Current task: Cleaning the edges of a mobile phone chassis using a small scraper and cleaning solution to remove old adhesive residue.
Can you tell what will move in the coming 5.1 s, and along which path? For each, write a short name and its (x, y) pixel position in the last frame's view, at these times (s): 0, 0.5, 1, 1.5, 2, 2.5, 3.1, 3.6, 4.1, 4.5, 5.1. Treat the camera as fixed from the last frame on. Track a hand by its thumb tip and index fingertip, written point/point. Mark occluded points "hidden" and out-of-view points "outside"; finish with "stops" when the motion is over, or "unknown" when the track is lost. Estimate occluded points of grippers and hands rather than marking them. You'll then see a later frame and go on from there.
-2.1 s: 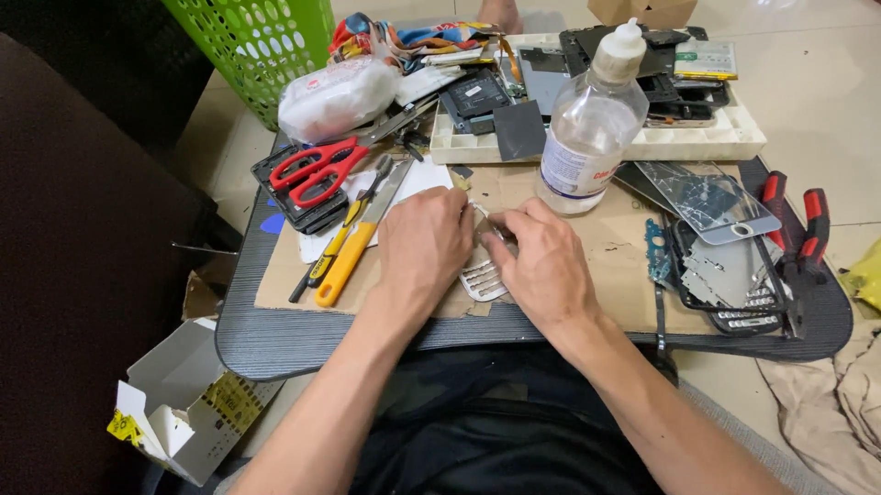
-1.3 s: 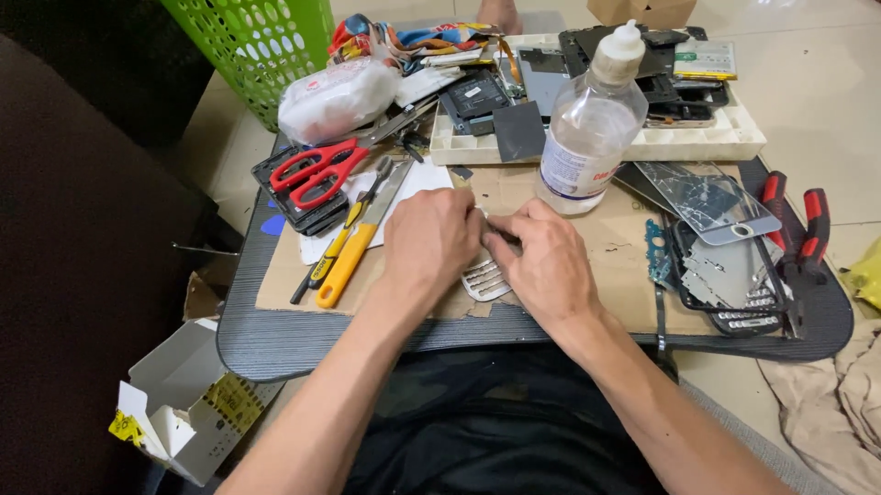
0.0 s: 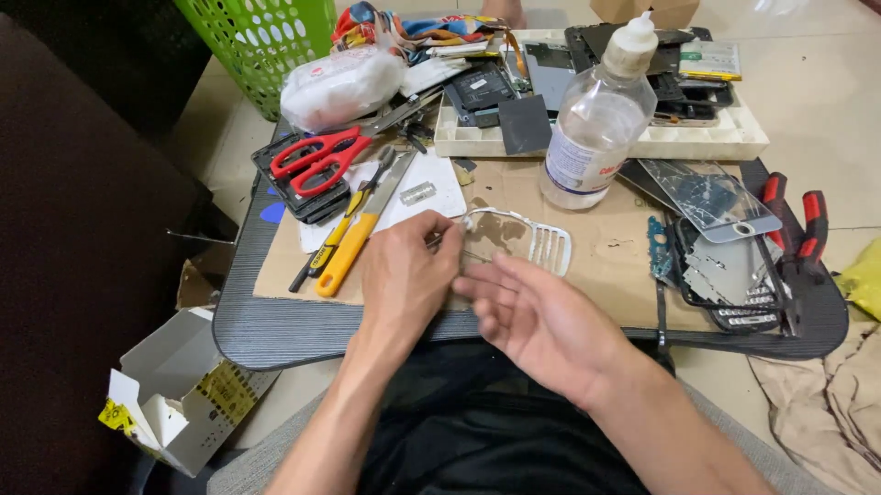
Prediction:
white phone chassis frame with keypad slots: (515, 242) (513, 226) (512, 221) (517, 212) (520, 205) (515, 218) (493, 192) (498, 195) (517, 182) (503, 190) (504, 185)
small metal scraper tool: (438, 242) (427, 245) (460, 204) (462, 186) (468, 175) (455, 222) (428, 241) (424, 252) (423, 245) (440, 238) (473, 248)
left hand: (459, 229)/(458, 237) (457, 236)/(457, 243) (461, 199)/(469, 205) (466, 184)/(473, 186) (484, 163)/(486, 172) (462, 216)/(467, 227) (442, 229)/(442, 233) (443, 237)/(442, 242) (443, 229)/(444, 235) (456, 228)/(453, 235) (486, 249)/(480, 254)
right hand: (495, 257)/(461, 269) (503, 233)/(468, 250) (504, 225)/(470, 238) (509, 226)/(485, 233) (508, 228)/(494, 230) (492, 226)/(473, 227) (503, 211)/(486, 242) (502, 226)/(513, 224) (499, 216)/(505, 238) (503, 216)/(514, 242) (503, 213)/(513, 240)

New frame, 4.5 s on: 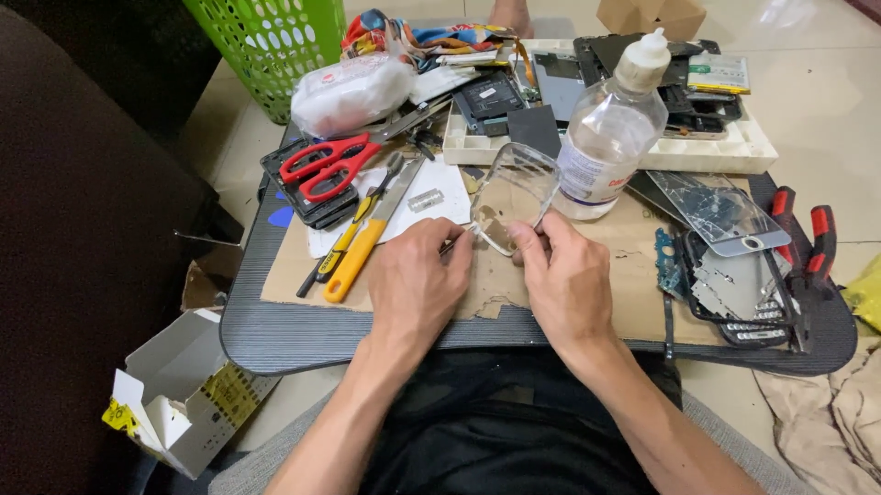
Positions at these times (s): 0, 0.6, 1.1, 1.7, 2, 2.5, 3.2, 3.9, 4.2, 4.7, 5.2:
small metal scraper tool: (450, 245) (482, 255) (458, 246) (458, 249) (463, 249) (455, 247) (467, 238) (464, 232) (468, 238) (468, 232) (466, 231)
left hand: (466, 235)/(463, 242) (496, 257)/(489, 261) (469, 242)/(465, 247) (475, 241)/(470, 242) (477, 244)/(470, 251) (471, 244)/(464, 248) (474, 237)/(469, 243) (474, 225)/(469, 234) (478, 235)/(473, 244) (475, 227)/(469, 241) (474, 225)/(468, 237)
right hand: (513, 224)/(523, 250) (513, 221)/(523, 248) (516, 220)/(523, 248) (515, 222)/(524, 251) (515, 221)/(523, 249) (519, 219)/(523, 250) (519, 219)/(525, 250) (525, 205)/(525, 242) (538, 198)/(535, 235) (532, 201)/(535, 231) (529, 205)/(532, 232)

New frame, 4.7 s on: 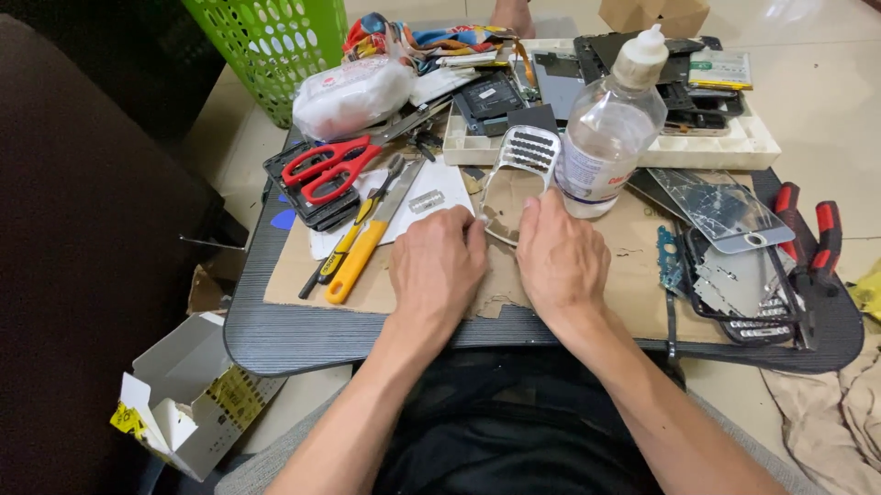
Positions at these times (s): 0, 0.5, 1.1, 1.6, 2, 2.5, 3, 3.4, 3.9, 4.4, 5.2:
small metal scraper tool: (469, 231) (467, 230) (473, 238) (484, 243) (497, 249) (511, 247) (510, 251) hidden hidden hidden hidden
left hand: (476, 226)/(470, 240) (475, 223)/(469, 236) (484, 239)/(478, 251) (494, 248)/(487, 259) (508, 252)/(501, 260) (507, 255)/(501, 266) (510, 254)/(502, 265) (500, 253)/(492, 266) (508, 252)/(496, 264) (510, 252)/(499, 266) (470, 234)/(464, 247)
right hand: (532, 199)/(537, 229) (530, 203)/(534, 230) (528, 206)/(541, 241) (531, 207)/(542, 242) (527, 209)/(539, 242) (526, 211)/(540, 239) (528, 210)/(542, 238) (529, 209)/(541, 239) (526, 214)/(537, 237) (525, 213)/(538, 238) (518, 223)/(502, 235)

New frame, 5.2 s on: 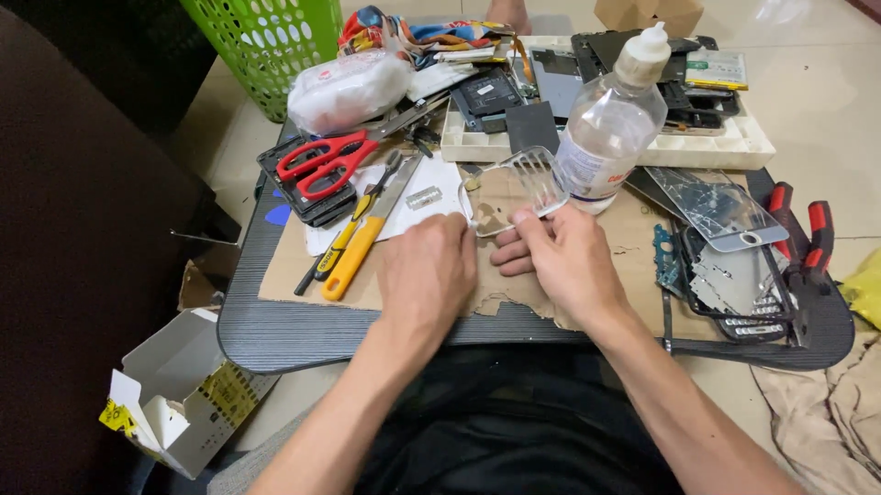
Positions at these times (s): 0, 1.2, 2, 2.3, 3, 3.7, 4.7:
white phone chassis frame with keypad slots: (515, 191) (511, 197) (510, 199) (508, 200) (520, 191) (513, 195) (501, 207)
left hand: (467, 232)/(461, 244) (494, 239)/(490, 253) (480, 241)/(475, 255) (486, 240)/(483, 253) (482, 241)/(473, 254) (476, 242)/(469, 255) (447, 222)/(438, 232)
right hand: (516, 220)/(499, 233) (521, 218)/(512, 254) (520, 216)/(505, 246) (522, 215)/(508, 245) (533, 204)/(517, 234) (524, 208)/(513, 238) (535, 235)/(528, 225)

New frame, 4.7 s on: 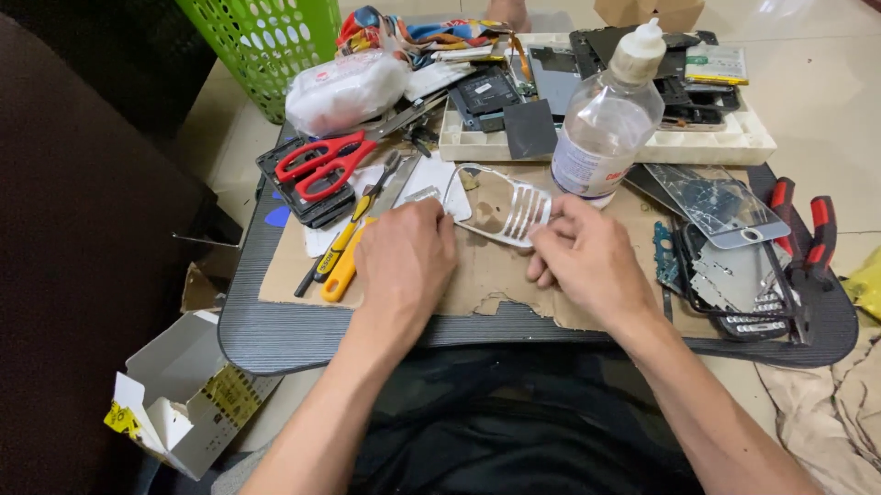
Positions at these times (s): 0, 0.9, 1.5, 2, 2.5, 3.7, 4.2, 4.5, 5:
white phone chassis frame with keypad slots: (498, 206) (497, 201) (464, 232) (463, 238) (464, 239) (484, 241) stops
small metal scraper tool: hidden (507, 257) (387, 251) (421, 265) (455, 262) (437, 274) (453, 276) (434, 268) (417, 240)
left hand: (445, 222)/(436, 233) (518, 257)/(511, 268) (403, 243)/(402, 248) (442, 255)/(439, 256) (471, 260)/(463, 270) (464, 268)/(463, 275) (467, 272)/(462, 281) (449, 259)/(444, 267) (436, 231)/(429, 241)
right hand: (533, 234)/(526, 224) (533, 234)/(535, 239) (549, 250)/(517, 232) (472, 267)/(510, 227) (480, 269)/(503, 234) (509, 242)/(529, 255) stops

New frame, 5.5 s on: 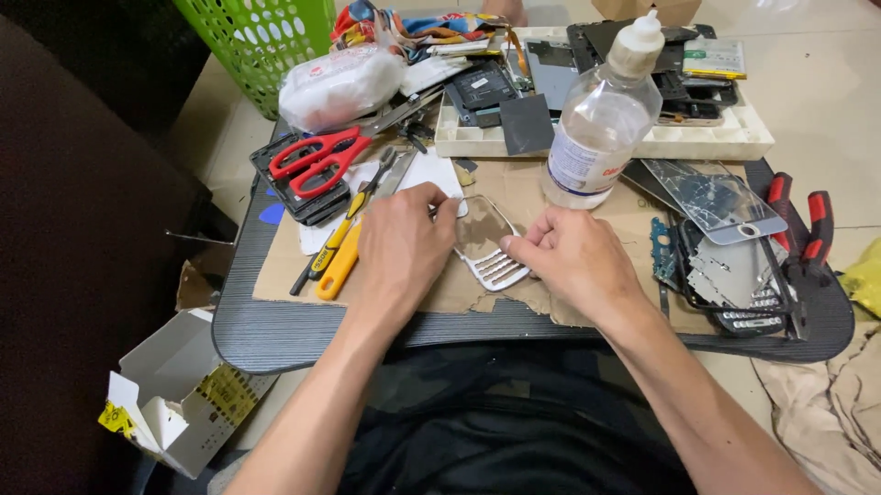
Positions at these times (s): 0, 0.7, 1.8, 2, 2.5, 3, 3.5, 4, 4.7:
white phone chassis frame with keypad slots: (489, 243) (493, 248) (489, 255) (490, 246) (496, 254) (481, 250) (503, 210) (502, 212) (509, 209)
small metal scraper tool: (436, 210) (462, 221) (455, 244) (452, 236) (471, 241) (446, 243) (478, 239) (479, 246) (485, 231)
left hand: (451, 202)/(444, 213) (478, 213)/(479, 223) (478, 233)/(480, 234) (467, 227)/(472, 229) (490, 234)/(482, 240) (464, 240)/(459, 247) (499, 225)/(503, 229) (502, 228)/(500, 230) (511, 215)/(518, 198)
right hand: (506, 243)/(528, 254) (508, 244)/(527, 249) (512, 233)/(517, 235) (509, 231)/(517, 205) (497, 245)/(515, 210) (496, 245)/(514, 215) (506, 228)/(503, 233) (507, 225)/(510, 244) (516, 227)/(510, 236)

